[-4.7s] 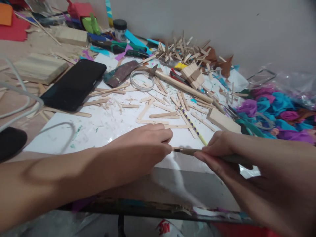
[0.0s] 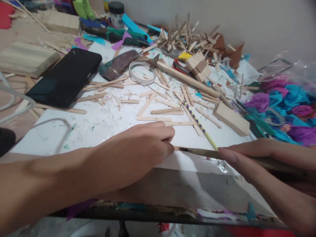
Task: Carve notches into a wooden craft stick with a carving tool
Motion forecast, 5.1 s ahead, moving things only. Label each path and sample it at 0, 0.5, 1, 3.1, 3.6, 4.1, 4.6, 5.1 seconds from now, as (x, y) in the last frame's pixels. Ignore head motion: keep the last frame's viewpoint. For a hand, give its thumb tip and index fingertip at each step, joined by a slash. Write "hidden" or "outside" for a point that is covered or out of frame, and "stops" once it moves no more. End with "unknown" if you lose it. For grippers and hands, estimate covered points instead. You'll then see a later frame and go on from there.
wooden-handled carving tool: hidden hidden (221, 159) (225, 167) (231, 172) (224, 167) (260, 160) (275, 162)
wooden craft stick: (178, 148) (179, 149) (180, 149) (180, 149) (183, 149) (183, 150) (183, 149) (178, 180)

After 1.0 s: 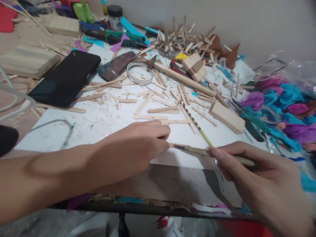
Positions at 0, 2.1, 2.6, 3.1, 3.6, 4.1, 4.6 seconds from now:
wooden-handled carving tool: (215, 154) (219, 162) (224, 166) (217, 162) (250, 154) (262, 155) (240, 181)
wooden craft stick: (176, 145) (176, 145) (177, 145) (178, 146) (179, 145) (173, 174) (168, 178)
left hand: (154, 146)/(156, 157) (160, 142)/(157, 157) (162, 140)/(163, 157) (163, 144)/(169, 157) (166, 145)/(166, 153) (158, 156)/(157, 172) (142, 186)/(156, 178)
right hand: (208, 150)/(214, 160) (216, 155)/(219, 167) (221, 161)/(220, 164) (214, 155)/(211, 163) (236, 147)/(238, 152) (240, 147)/(234, 151) (211, 182)/(211, 177)

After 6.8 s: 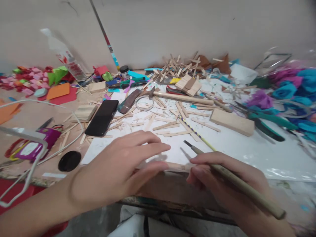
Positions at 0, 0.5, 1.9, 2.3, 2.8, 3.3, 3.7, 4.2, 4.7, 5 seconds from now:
wooden-handled carving tool: (231, 178) (234, 193) (260, 203) (228, 195) (222, 175) (213, 172) (215, 172) (212, 173) (217, 172) (225, 192)
wooden craft stick: (178, 167) (185, 189) (182, 180) (175, 179) (179, 181) (175, 179) (175, 180) (174, 180) (175, 177) (179, 181)
small purple paper scrap: (122, 143) (130, 140) stops
left hand: (163, 166)/(172, 155) (165, 181)/(159, 194) (166, 202)/(171, 187) (174, 216)/(168, 191) (165, 209)/(170, 191) (165, 205)/(172, 188) (166, 207)/(172, 190) (166, 206)/(173, 189) (164, 205)/(173, 189) (170, 221)/(175, 197)
right hand: (193, 164)/(191, 167) (204, 182)/(202, 179) (222, 175)/(215, 183) (193, 177)/(199, 178) (182, 162)/(185, 155) (177, 163)/(182, 156) (178, 163)/(182, 157) (179, 162)/(182, 155) (181, 159)/(183, 154) (190, 176)/(193, 173)

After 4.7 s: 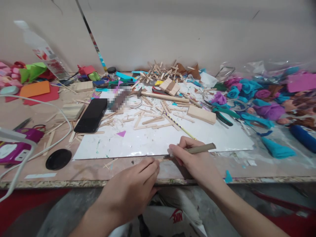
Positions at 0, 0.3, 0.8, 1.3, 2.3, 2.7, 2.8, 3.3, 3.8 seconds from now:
wooden-handled carving tool: (193, 150) (197, 159) (197, 182) (198, 194) (193, 190) stops
wooden craft stick: (163, 159) (166, 161) (167, 166) (169, 164) stops
left hand: (155, 182)/(161, 168) (161, 191)/(164, 173) (163, 198)/(165, 178) (163, 189)/(166, 174) (156, 185)/(165, 172) stops
right hand: (167, 145)/(168, 142) (173, 152)/(176, 152) (200, 184)/(195, 182) (195, 197)/(184, 181) (192, 193)/(183, 179) (191, 193)/(181, 179) (190, 192)/(181, 178) stops

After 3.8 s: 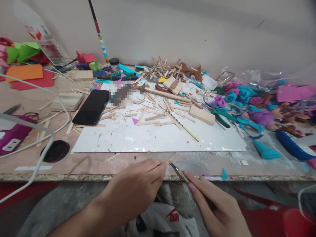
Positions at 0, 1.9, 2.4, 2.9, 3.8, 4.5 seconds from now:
wooden-handled carving tool: (194, 188) hidden hidden (195, 117) (184, 119) (185, 120)
wooden craft stick: (171, 159) (177, 155) (165, 124) (166, 131) (162, 131) (161, 131)
left hand: (159, 182)/(168, 169) (163, 155)/(165, 160) (153, 127)/(155, 134) (152, 131)/(154, 139) stops

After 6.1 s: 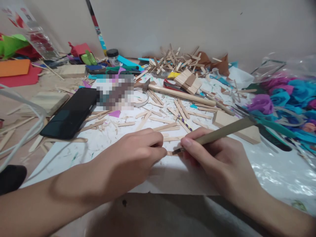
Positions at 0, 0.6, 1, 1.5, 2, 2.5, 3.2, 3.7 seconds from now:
wooden-handled carving tool: (215, 136) (215, 138) (216, 136) (222, 132) (221, 136) (215, 136) (215, 132) (224, 139)
wooden craft stick: (170, 153) (178, 160) (180, 163) (181, 157) stops
left hand: (156, 153)/(161, 165) (158, 154)/(156, 158) (162, 160)/(171, 161) (183, 207)/(187, 171) (176, 210)/(182, 179) (175, 205)/(188, 173) (171, 196)/(185, 176) (173, 204)/(187, 168)
right hand: (178, 137)/(184, 155) (176, 146)/(184, 156) (179, 140)/(187, 154) (182, 138)/(193, 149) (184, 140)/(192, 154) (180, 147)/(187, 152) (183, 141)/(188, 150) (183, 146)/(193, 158)

